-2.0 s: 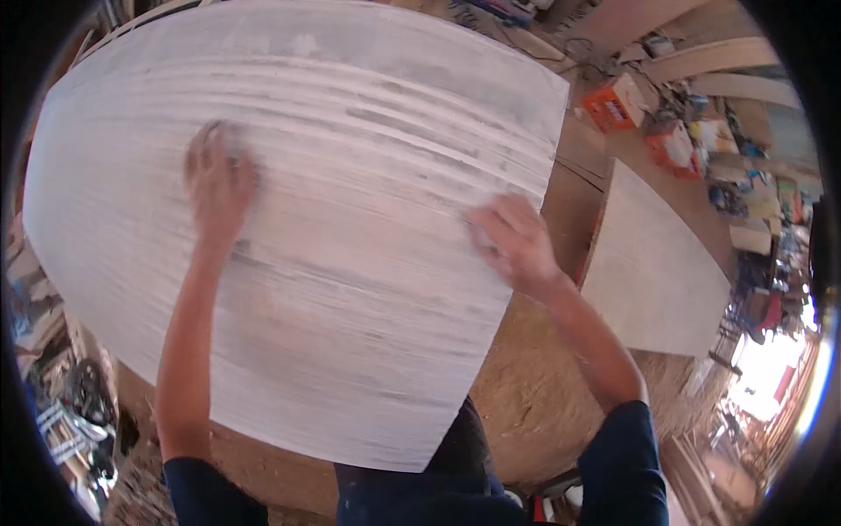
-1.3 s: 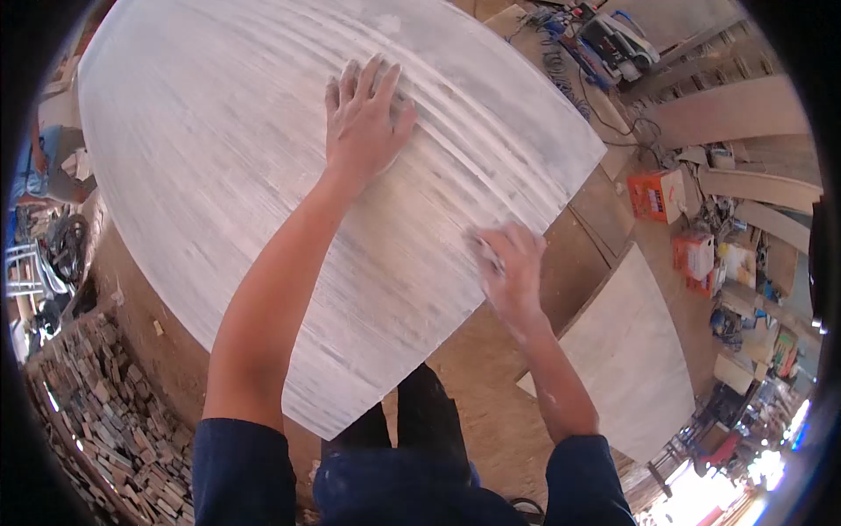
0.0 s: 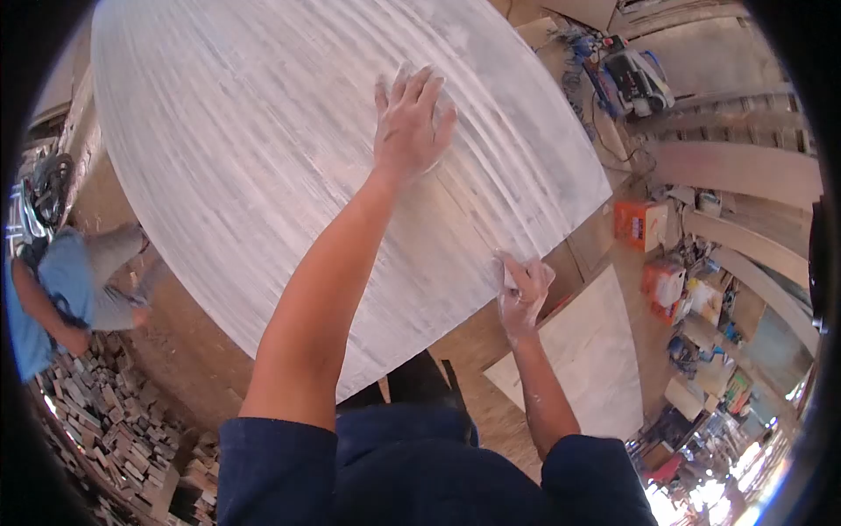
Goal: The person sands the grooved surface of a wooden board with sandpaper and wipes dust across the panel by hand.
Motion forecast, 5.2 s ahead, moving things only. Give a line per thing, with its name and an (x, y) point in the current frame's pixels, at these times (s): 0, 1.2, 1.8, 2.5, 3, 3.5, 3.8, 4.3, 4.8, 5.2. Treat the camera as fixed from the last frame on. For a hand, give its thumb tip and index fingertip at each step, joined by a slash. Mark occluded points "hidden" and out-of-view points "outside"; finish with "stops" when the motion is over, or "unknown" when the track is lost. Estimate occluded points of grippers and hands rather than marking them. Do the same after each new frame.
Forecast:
folded piece of sandpaper: (506, 274) (508, 373) (521, 302) (527, 325) (519, 346) (520, 298) (469, 215) (287, 19) (344, 72) (513, 287)
left hand: (448, 106)/(439, 78) (496, 305)/(506, 274) (478, 300)/(498, 278) (314, 80)/(328, 61) (490, 320)/(514, 297) (306, 84)/(322, 68) (241, 24)/(253, 5) outside stops
right hand: (501, 270)/(498, 245) (504, 367)/(509, 366) (518, 300)/(523, 292) (520, 334)/(526, 320) (513, 337)/(521, 334) (514, 294)/(521, 289) (464, 237)/(468, 217) (284, 27)/(284, 14) (342, 84)/(337, 72) (507, 296)/(507, 282)

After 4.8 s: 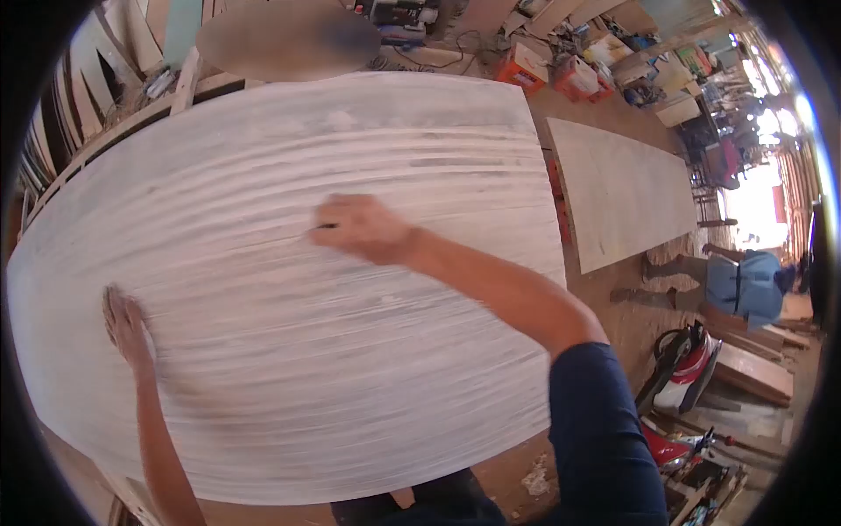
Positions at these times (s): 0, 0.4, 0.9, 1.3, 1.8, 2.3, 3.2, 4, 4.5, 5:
folded piece of sandpaper: (319, 231) (562, 205) (467, 211) (177, 265) (52, 305) hidden hidden hidden (35, 308) (70, 294)
left hand: (127, 299)/(110, 286) (124, 302)/(108, 288) (129, 299)/(112, 289) (128, 306)/(107, 292) (63, 405)/(56, 400) unknown
right hand: (330, 240)/(316, 238) (564, 213)/(557, 207) (467, 215)/(463, 206) (181, 266)/(168, 264) (51, 306)/(51, 302) unknown

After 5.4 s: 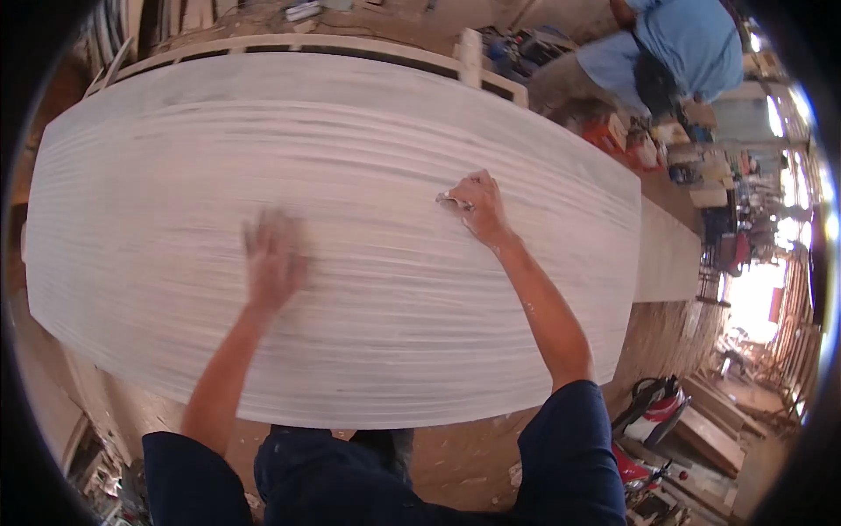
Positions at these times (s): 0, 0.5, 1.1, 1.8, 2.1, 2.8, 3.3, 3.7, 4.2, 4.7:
folded piece of sandpaper: (452, 203) (610, 244) (653, 278) (624, 317) (623, 317) (500, 281) (476, 273) (473, 267) (245, 185) (123, 180)
left hand: (300, 250)/(293, 216) (545, 263)/(541, 238) (544, 262)/(542, 237) (632, 275)/(634, 262) (596, 264)/(600, 248) (387, 225)/(392, 204) (183, 203)/(183, 183) (106, 248)/(91, 243) (120, 277)/(105, 269) (114, 267)/(99, 260)
right hand: (447, 202)/(449, 195) (604, 246)/(606, 241) (650, 276)/(651, 273) (625, 310)/(622, 308) (623, 311)/(621, 311) (499, 276)/(502, 267) (469, 263)/(478, 259) (468, 263)/(477, 257) (254, 191)/(242, 179) (123, 183)/(121, 182)

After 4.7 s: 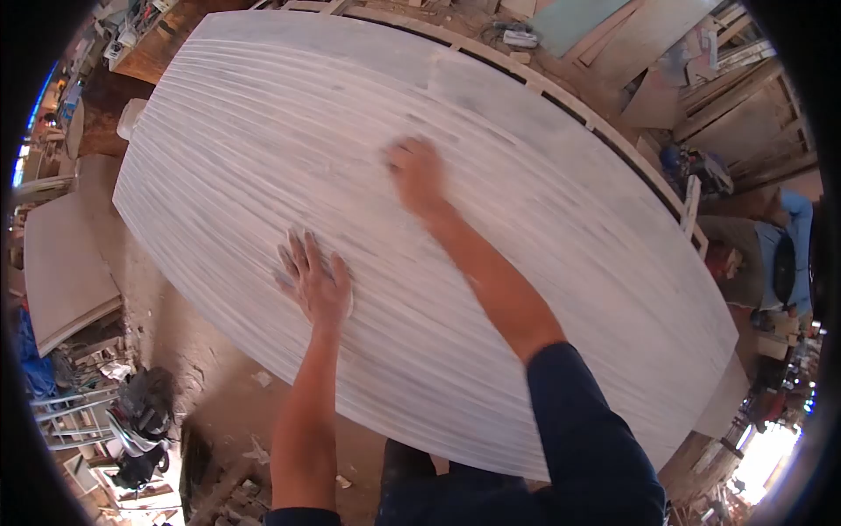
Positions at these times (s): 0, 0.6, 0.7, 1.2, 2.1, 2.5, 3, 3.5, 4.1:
folded piece of sandpaper: (393, 162) (602, 292) (578, 274) (255, 95) (588, 403) (504, 394) stops
left hand: (334, 255)/(305, 233) (335, 256)/(305, 234) (335, 258)/(307, 234) (346, 287)/(333, 252) (554, 298)/(566, 273) (542, 293)/(556, 272) (414, 224)/(432, 202) (550, 300)/(569, 280) (454, 240)/(473, 218)
right hand: (392, 166)/(387, 161) (601, 297)/(600, 281) (581, 280)/(578, 263) (265, 100)/(270, 102) (583, 392)/(593, 393) (496, 393)/(512, 390) (496, 389)/(514, 389) (497, 385)/(518, 384) (503, 382)/(514, 383)

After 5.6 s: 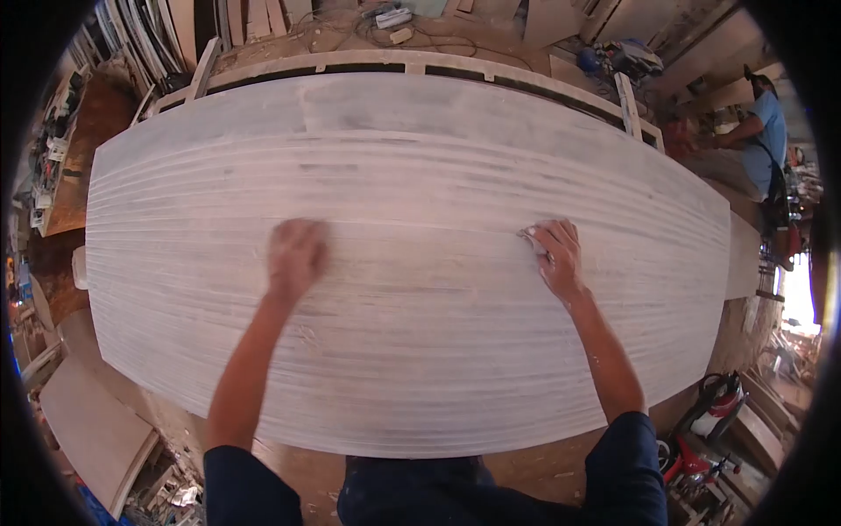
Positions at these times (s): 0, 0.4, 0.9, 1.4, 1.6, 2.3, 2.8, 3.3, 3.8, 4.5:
folded piece of sandpaper: (532, 239) (377, 226) (204, 226) (479, 235) (585, 249) (244, 236) (462, 233) (351, 233) (461, 232) (306, 218)
left hand: (320, 245)/(321, 227) (219, 236)/(219, 224) (200, 224)/(183, 205) (232, 244)/(213, 232) (256, 250)/(231, 240) (247, 256)/(218, 250) (252, 247)/(222, 242) (253, 248)/(223, 239) (256, 249)/(227, 238) (257, 247)/(229, 233)
right hand: (537, 246)/(531, 231) (388, 239)/(371, 222) (220, 227)/(210, 224) (488, 243)/(478, 234) (588, 257)/(582, 242) (248, 229)/(237, 226) (468, 236)/(457, 231) (359, 243)/(346, 237) (464, 240)/(449, 227) (318, 225)/(310, 225)

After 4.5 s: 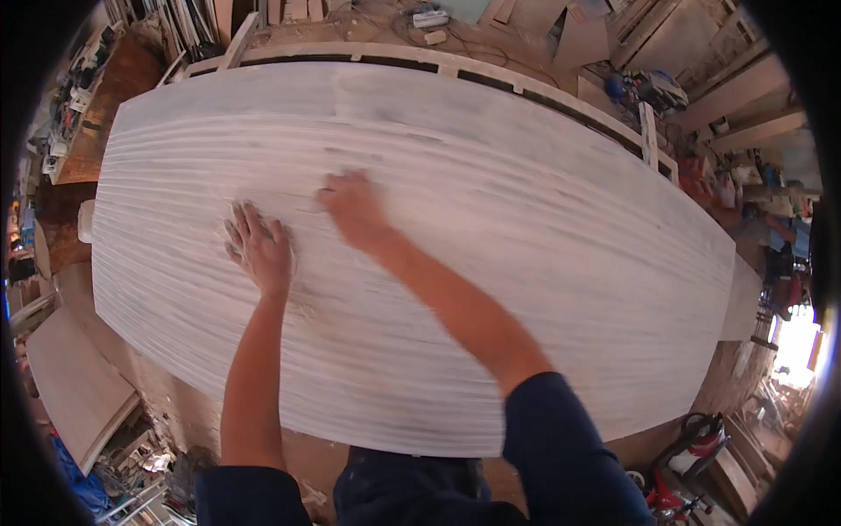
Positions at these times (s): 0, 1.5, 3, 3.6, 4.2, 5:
folded piece of sandpaper: (325, 199) (287, 192) (636, 290) (481, 235) (319, 210) (370, 215)
left hand: (272, 220)/(246, 203) (270, 220)/(245, 202) (416, 249)/(416, 226) (293, 214)/(282, 196) stops
right hand: (336, 207)/(328, 205) (295, 201)/(292, 198) (634, 281)/(633, 278) (489, 238)/(483, 221) (337, 219)/(330, 212) (377, 224)/(372, 216)

